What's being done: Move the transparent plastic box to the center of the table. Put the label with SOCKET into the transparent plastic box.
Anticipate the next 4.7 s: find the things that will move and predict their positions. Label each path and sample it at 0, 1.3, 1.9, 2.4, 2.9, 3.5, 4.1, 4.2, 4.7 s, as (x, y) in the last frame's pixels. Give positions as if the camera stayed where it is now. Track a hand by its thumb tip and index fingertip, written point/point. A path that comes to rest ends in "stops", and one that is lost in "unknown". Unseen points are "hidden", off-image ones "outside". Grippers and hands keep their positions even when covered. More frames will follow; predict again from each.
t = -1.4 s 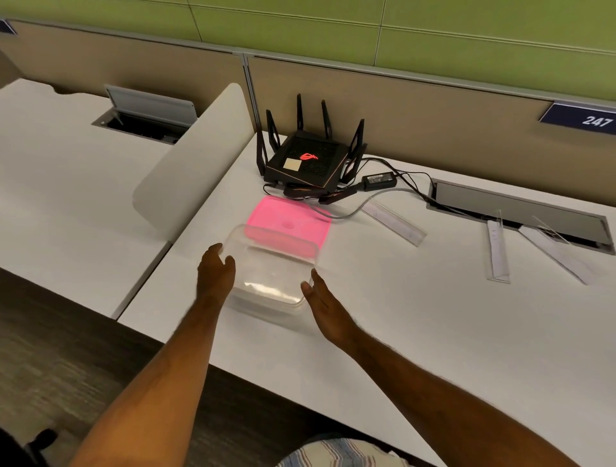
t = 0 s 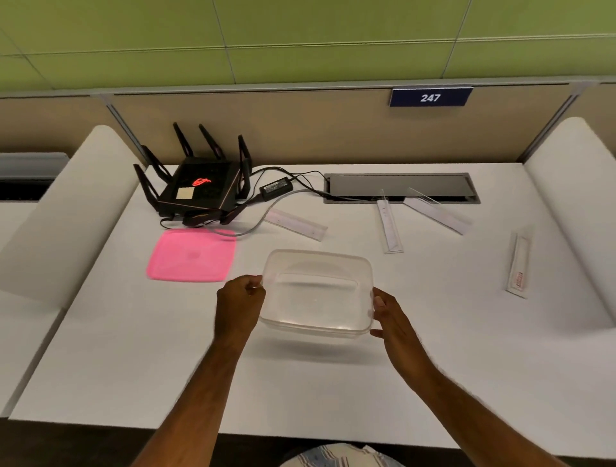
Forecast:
transparent plastic box: (317, 293) (377, 325) stops
SOCKET label in clear holder: (296, 224) (296, 224) (296, 224) (296, 224) (296, 224) (294, 224) (308, 226) (310, 225) (317, 235)
left hand: (259, 287)/(261, 278) (329, 320)/(325, 313) (295, 272)/(289, 262) (282, 238)/(264, 224) (272, 222)/(254, 205) (275, 221)/(260, 204) (283, 237)/(269, 208) (281, 238)/(270, 208) (284, 247)/(277, 220)
right hand: (380, 298)/(370, 286) (449, 321)/(443, 315) (387, 263)/(392, 250) (341, 237)/(349, 227) (316, 242)/(327, 229) (312, 237)/(322, 226) (341, 241)/(344, 222) (342, 243)/(347, 222) (356, 248)/(363, 219)

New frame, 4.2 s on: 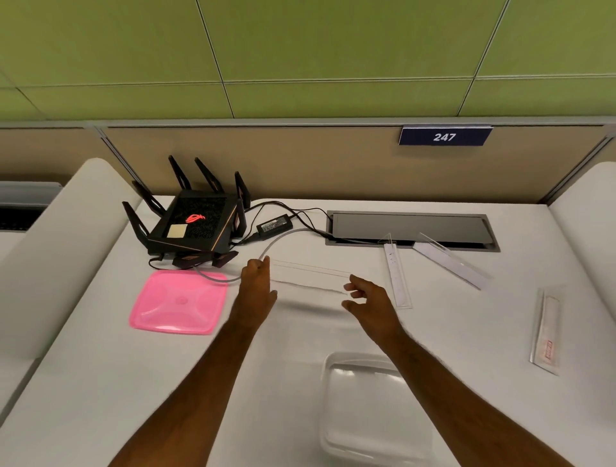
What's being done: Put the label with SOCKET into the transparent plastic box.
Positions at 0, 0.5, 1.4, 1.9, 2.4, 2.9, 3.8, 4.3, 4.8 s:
SOCKET label in clear holder: (309, 277) (315, 296) (362, 322) (390, 336) (391, 338) (390, 380) (384, 395) (379, 390) (377, 386)
left hand: (276, 292)/(265, 257) (278, 309)/(271, 276) (317, 347)/(306, 307) (345, 356)/(335, 315) (346, 360)/(335, 319) (347, 402)/(339, 364) (350, 400)/(344, 370) (342, 388)/(332, 366) (338, 386)/(329, 369)
right hand: (344, 305)/(350, 279) (359, 319)/(368, 284) (422, 348)/(426, 315) (449, 366)/(450, 327) (451, 372)/(451, 332) (445, 409)/(448, 372) (432, 411)/(435, 390) (424, 397)/(429, 379) (417, 388)/(423, 371)

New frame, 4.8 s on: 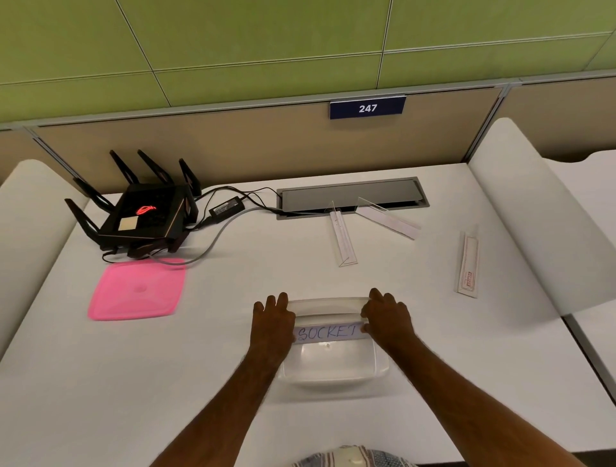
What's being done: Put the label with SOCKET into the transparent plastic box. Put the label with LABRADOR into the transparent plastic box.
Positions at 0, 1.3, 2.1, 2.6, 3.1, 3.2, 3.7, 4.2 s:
LABRADOR label in clear holder: (343, 237) (343, 237) (341, 228) (342, 228) (339, 226) (339, 227) (330, 242) (321, 265)
left hand: (293, 335)/(285, 323) (314, 240)/(314, 231) (327, 223)/(325, 198) (329, 217)/(333, 198) (312, 222)/(324, 197) (307, 224)/(320, 198) (302, 242)/(306, 213) (291, 262)/(293, 232)
right hand: (362, 325)/(366, 311) (346, 265)/(355, 263) (342, 256)/(346, 255) (344, 255)/(347, 254) (359, 246)/(358, 250) (363, 244)/(360, 249) (371, 255)/(358, 254) (365, 276)/(352, 277)

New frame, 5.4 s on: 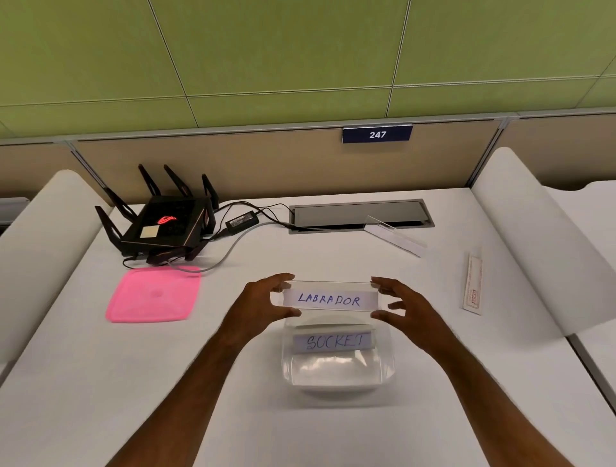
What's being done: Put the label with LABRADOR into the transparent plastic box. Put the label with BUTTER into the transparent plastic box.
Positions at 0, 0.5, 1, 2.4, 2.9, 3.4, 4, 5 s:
LABRADOR label in clear holder: (331, 298) (335, 297) (336, 302) (339, 363) (335, 366) stops
right hand: (372, 313)/(373, 278) (378, 309)/(378, 276) (378, 316)/(378, 285) (377, 357)/(367, 341) (373, 358)/(367, 345) (365, 361)/(363, 345) (383, 287)/(387, 294) (406, 259)/(431, 253)

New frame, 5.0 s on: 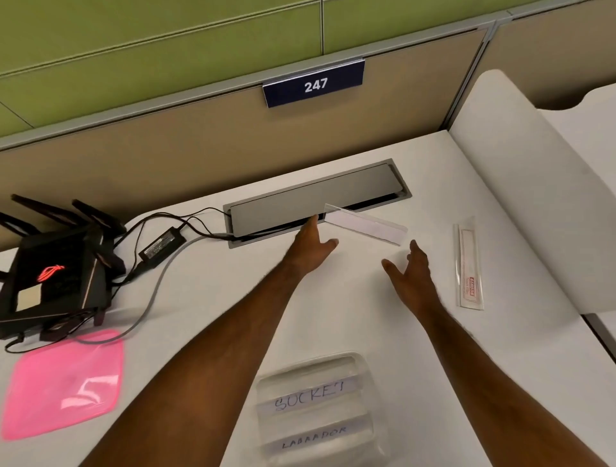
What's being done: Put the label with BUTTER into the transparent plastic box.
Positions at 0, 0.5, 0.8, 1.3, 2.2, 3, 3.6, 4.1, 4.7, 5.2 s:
BUTTER label in clear holder: (366, 225) (366, 224) (366, 225) (363, 237) (331, 285) (309, 342) (295, 367) (297, 378) (309, 401) (313, 400)
left hand: (337, 239)/(315, 214) (339, 229)/(320, 204) (338, 232)/(322, 206) (325, 251)/(314, 218) (285, 311)/(269, 273) (254, 393)/(242, 346) (239, 429)/(219, 377) (240, 444)/(215, 386) (266, 444)/(247, 420) (266, 429)/(253, 414)
right hand: (385, 260)/(415, 241) (383, 255)/(408, 237) (383, 253)/(406, 237) (394, 270)/(412, 240) (391, 288)/(392, 269) (386, 352)/(375, 325) (378, 378)/(361, 345) (372, 393)/(365, 351) (363, 402)/(359, 378) (356, 397)/(358, 383)

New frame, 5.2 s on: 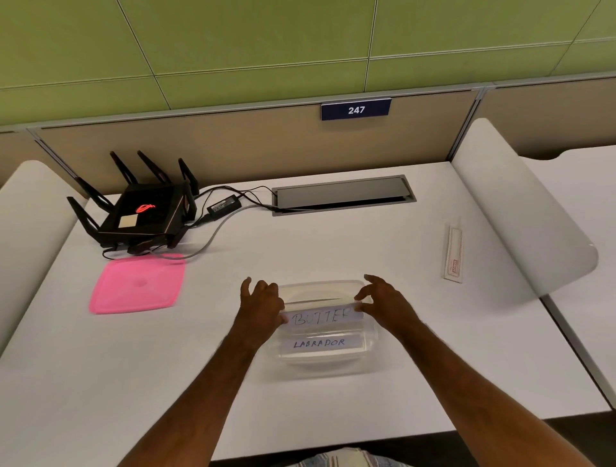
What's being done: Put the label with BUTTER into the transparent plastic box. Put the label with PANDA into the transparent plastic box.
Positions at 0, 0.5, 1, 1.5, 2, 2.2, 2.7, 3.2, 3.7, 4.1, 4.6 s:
BUTTER label in clear holder: (322, 315) (323, 315) (322, 315) (341, 314) stops
clear label holder with red print: (453, 251) (453, 251) (453, 251) (453, 251) (453, 251) (453, 251) (454, 251) (450, 254) (449, 243) (427, 232) (376, 233)
left hand: (288, 318)/(279, 310) (286, 317)/(279, 312) (289, 311)/(280, 310) (349, 283)/(349, 284) (404, 263)/(404, 254) (418, 256)/(416, 244) (443, 249)/(441, 224) (437, 233)/(453, 212) (432, 221)/(451, 199) (405, 218)/(420, 192) (356, 225)/(360, 197)
right hand: (355, 309)/(358, 301) (352, 303)/(358, 301) (351, 303)/(354, 302) (394, 276)/(398, 277) (435, 277)/(444, 280) (445, 275)/(460, 277) (449, 266)/(460, 267) (453, 267)/(455, 267) (464, 257)/(460, 252) (460, 243)/(452, 236) (413, 248)/(400, 243)

